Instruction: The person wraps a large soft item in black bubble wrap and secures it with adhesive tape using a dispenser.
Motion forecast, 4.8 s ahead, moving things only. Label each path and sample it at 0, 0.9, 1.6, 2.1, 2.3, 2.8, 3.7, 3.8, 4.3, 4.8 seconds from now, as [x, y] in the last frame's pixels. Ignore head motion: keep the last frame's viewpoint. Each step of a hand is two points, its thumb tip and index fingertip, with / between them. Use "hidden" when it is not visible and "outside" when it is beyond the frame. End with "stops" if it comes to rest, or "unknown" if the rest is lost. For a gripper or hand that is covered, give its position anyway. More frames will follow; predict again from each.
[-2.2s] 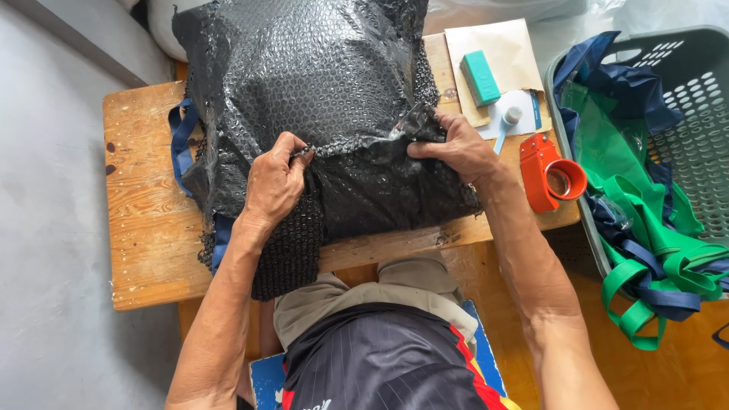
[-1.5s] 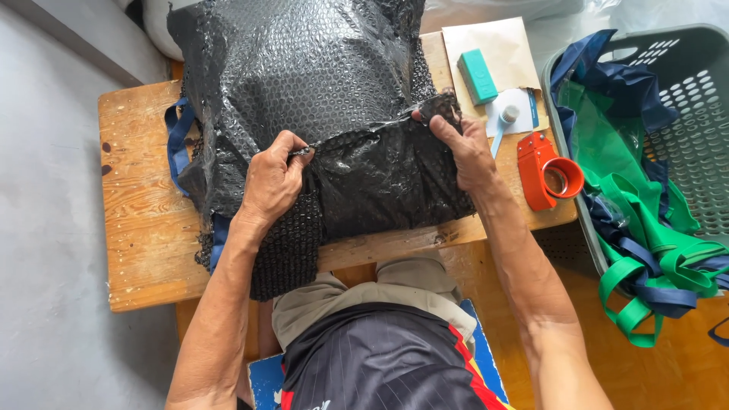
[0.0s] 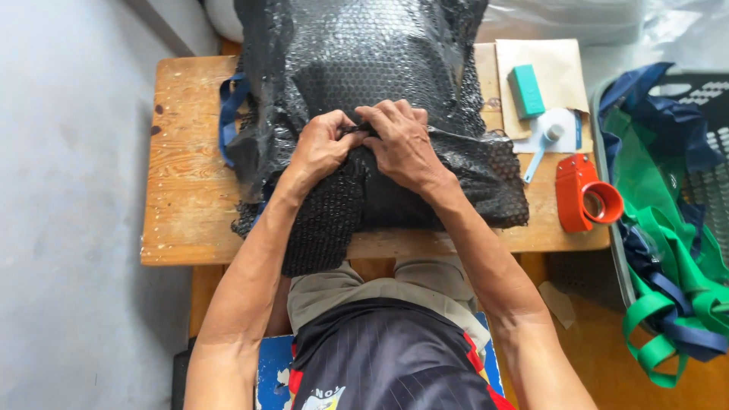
black bubble wrap: [362, 114] [359, 120] [355, 118] [360, 116] [349, 114] [353, 112] [353, 108] [353, 108] [350, 109] [343, 109]
left hand: [361, 136]/[358, 130] [237, 258]/[255, 256] [217, 252]/[234, 244] [225, 219]/[196, 205] [194, 186]/[192, 186] [197, 170]/[198, 186] [325, 158]/[311, 132] [327, 154]/[305, 125] [248, 118]/[250, 134] [225, 117]/[216, 124]
right hand: [363, 143]/[358, 114] [365, 134]/[368, 131] [363, 135]/[367, 132] [361, 138]/[368, 132] [354, 146]/[370, 137] [349, 142]/[368, 136] [372, 141]/[387, 129] [371, 141]/[386, 129] [370, 140]/[386, 132] [378, 133]/[388, 134]

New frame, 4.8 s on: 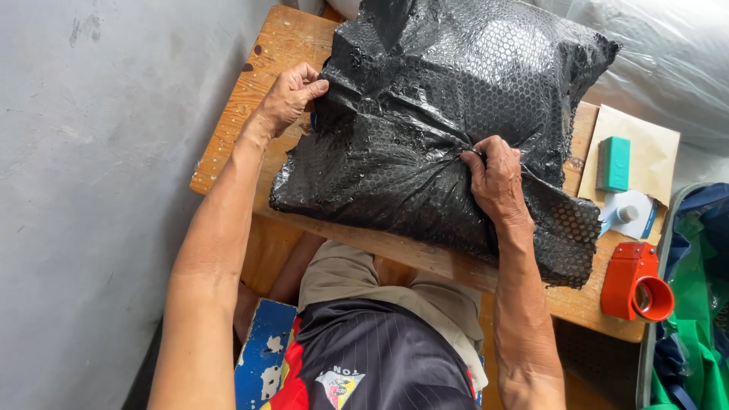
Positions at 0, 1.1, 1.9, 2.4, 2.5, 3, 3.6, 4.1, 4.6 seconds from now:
black bubble wrap: [442, 120] [443, 118] [451, 128] [456, 130] [459, 129] [458, 139] [442, 171] [450, 133] [452, 125]
left hand: [327, 85]/[317, 89] [305, 111]/[301, 115] [302, 149]/[296, 99] [280, 137]/[265, 140] [272, 148]/[255, 155] [272, 176]/[260, 188] [286, 260]/[279, 263] [311, 109]/[294, 124] [395, 118]/[379, 99]
right hand: [466, 154]/[475, 158] [466, 158]/[481, 157] [472, 161]/[479, 157] [477, 236]/[479, 223] [484, 267]/[477, 249] [474, 307]/[468, 297] [476, 357]/[468, 345] [484, 171]/[507, 171] [461, 159]/[478, 160]

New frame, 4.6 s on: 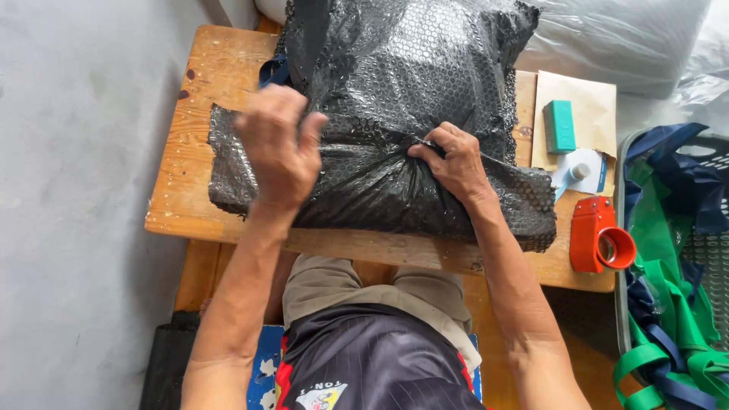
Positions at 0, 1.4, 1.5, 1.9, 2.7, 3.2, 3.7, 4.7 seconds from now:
black bubble wrap: [393, 116] [414, 134] [411, 131] [409, 124] [410, 112] [403, 113] [403, 110] [407, 118]
left hand: [327, 120]/[307, 104] [442, 193]/[454, 154] [440, 193]/[454, 153] [436, 195]/[453, 153] [439, 195]/[458, 154] [436, 194]/[448, 156] [428, 189]/[445, 147] [384, 186]/[386, 145]
right hand: [408, 148]/[426, 146] [458, 196]/[488, 165] [534, 181]/[553, 169] [545, 174]/[538, 162] [526, 124]/[536, 115] [421, 116]/[441, 83] [333, 110]/[338, 74] [471, 169]/[466, 160]

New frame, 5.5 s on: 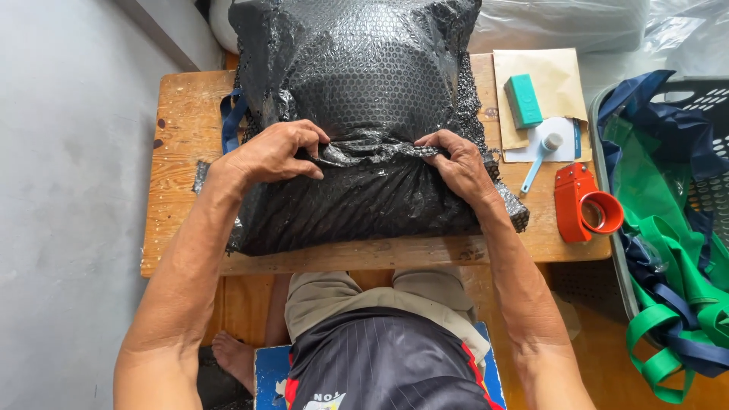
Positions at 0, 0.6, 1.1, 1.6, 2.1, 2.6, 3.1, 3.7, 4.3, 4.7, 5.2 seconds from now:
left hand: [321, 179]/[311, 161] [323, 165]/[317, 147] [320, 154]/[321, 135] [415, 202]/[427, 158] [407, 202]/[420, 158] [406, 203]/[418, 157] [407, 199]/[418, 157] [406, 193]/[417, 156] [404, 193]/[415, 155] [394, 184]/[413, 152] [398, 200]/[418, 160]
right hand: [425, 153]/[422, 150] [423, 148]/[424, 152] [420, 151]/[424, 153] [423, 149]/[425, 147] [476, 155]/[477, 135] [488, 142]/[493, 125] [531, 194]/[537, 191] [550, 229]/[559, 225] [393, 168]/[416, 117] [292, 138]/[294, 102] [265, 133]/[267, 91]

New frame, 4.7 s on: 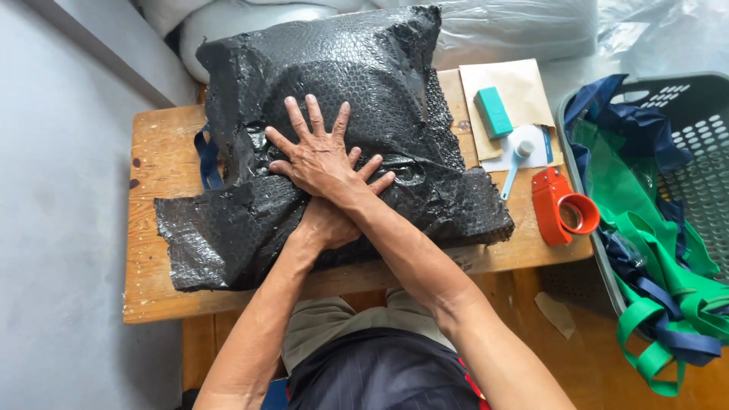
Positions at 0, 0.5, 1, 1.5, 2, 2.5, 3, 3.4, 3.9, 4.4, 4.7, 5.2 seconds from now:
black bubble wrap: [330, 148] [319, 143] [323, 143] [338, 141] [367, 128] [352, 136] [341, 153] [339, 154] [343, 164] [341, 162] [336, 192] [336, 192]
orange tape dispenser: [563, 207] [563, 207] [563, 207] [563, 207] [563, 207] [563, 207] [560, 196] [548, 273] [485, 309] [471, 314] [474, 324] [452, 333]
left hand: [375, 203]/[390, 170] [381, 219]/[397, 178] [380, 220]/[394, 179] [379, 213]/[391, 176] [380, 216]/[392, 177] [385, 216]/[394, 179] [392, 210]/[397, 174] [390, 213]/[391, 164] [398, 218]/[408, 174] [405, 224]/[414, 181] [409, 231]/[407, 169] [391, 269]/[428, 268]
right hand: [269, 167]/[269, 131] [241, 164]/[241, 122] [243, 168]/[250, 129] [359, 202]/[369, 164] [384, 235]/[405, 198] [439, 218]/[469, 184] [530, 209]/[559, 210] [548, 260]/[548, 270] [500, 316]/[482, 302] [483, 320]/[472, 314] [484, 324]/[473, 316] [447, 347]/[450, 336]

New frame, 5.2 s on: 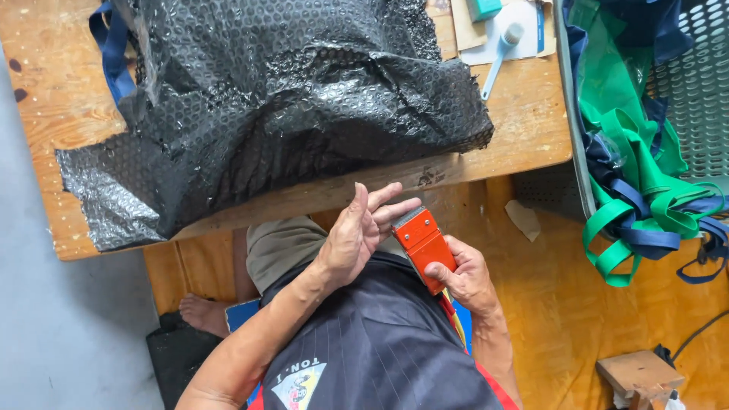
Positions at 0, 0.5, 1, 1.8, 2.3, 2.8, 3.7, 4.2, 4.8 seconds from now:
orange tape dispenser: [425, 251] [416, 251] [436, 237] [421, 242] [413, 253] [404, 255] [412, 243] stops
left hand: [357, 187]/[400, 184] [323, 186]/[366, 178] [365, 202]/[386, 197] [388, 235]/[382, 220] [388, 232]/[387, 225] [372, 222]/[370, 222] [393, 250]/[394, 251] [385, 254]/[396, 252] [399, 276]/[401, 279]
right hand: [420, 264]/[423, 252] [430, 266]/[418, 251] [473, 240]/[441, 245] [459, 264]/[427, 247] [418, 299]/[418, 263] [404, 288]/[415, 265] [390, 268]/[416, 258] [397, 262]/[411, 250] [404, 245]/[416, 243]

